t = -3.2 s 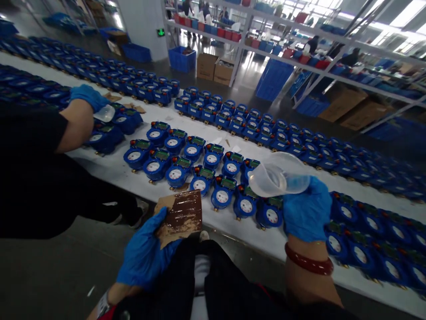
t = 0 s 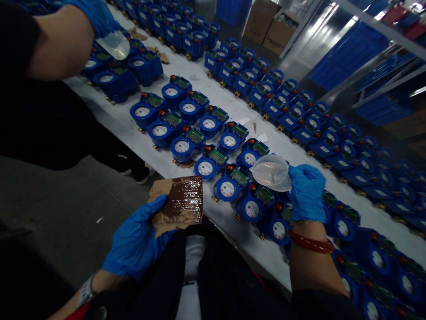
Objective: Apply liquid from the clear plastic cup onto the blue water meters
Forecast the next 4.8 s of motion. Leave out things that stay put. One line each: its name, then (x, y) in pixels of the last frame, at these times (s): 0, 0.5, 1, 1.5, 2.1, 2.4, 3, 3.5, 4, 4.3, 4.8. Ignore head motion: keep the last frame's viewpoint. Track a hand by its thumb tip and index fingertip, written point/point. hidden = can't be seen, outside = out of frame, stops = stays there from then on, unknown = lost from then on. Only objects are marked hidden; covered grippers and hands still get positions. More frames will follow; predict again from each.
right hand: (289, 169)/(293, 174) (289, 168)/(293, 174) (290, 167)/(293, 172) (290, 165)/(293, 171) (292, 163)/(294, 171) (292, 162)/(295, 169) (291, 162)/(293, 171) (291, 161)/(296, 171) stops

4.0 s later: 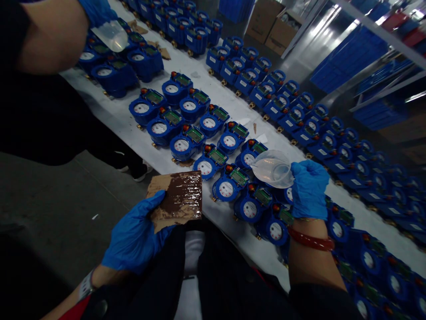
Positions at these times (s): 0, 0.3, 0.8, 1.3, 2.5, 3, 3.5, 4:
right hand: (291, 163)/(296, 173) (292, 165)/(296, 171) (294, 164)/(297, 171) (292, 164)/(295, 172) (289, 162)/(293, 169) (287, 166)/(290, 171) (287, 169)/(288, 174) (291, 173)/(291, 177)

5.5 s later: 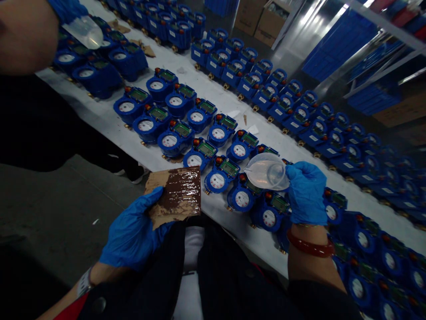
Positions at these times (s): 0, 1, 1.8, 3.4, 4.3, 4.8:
clear plastic measuring cup: (268, 172) (271, 169) (270, 165) hidden (267, 155) (266, 153)

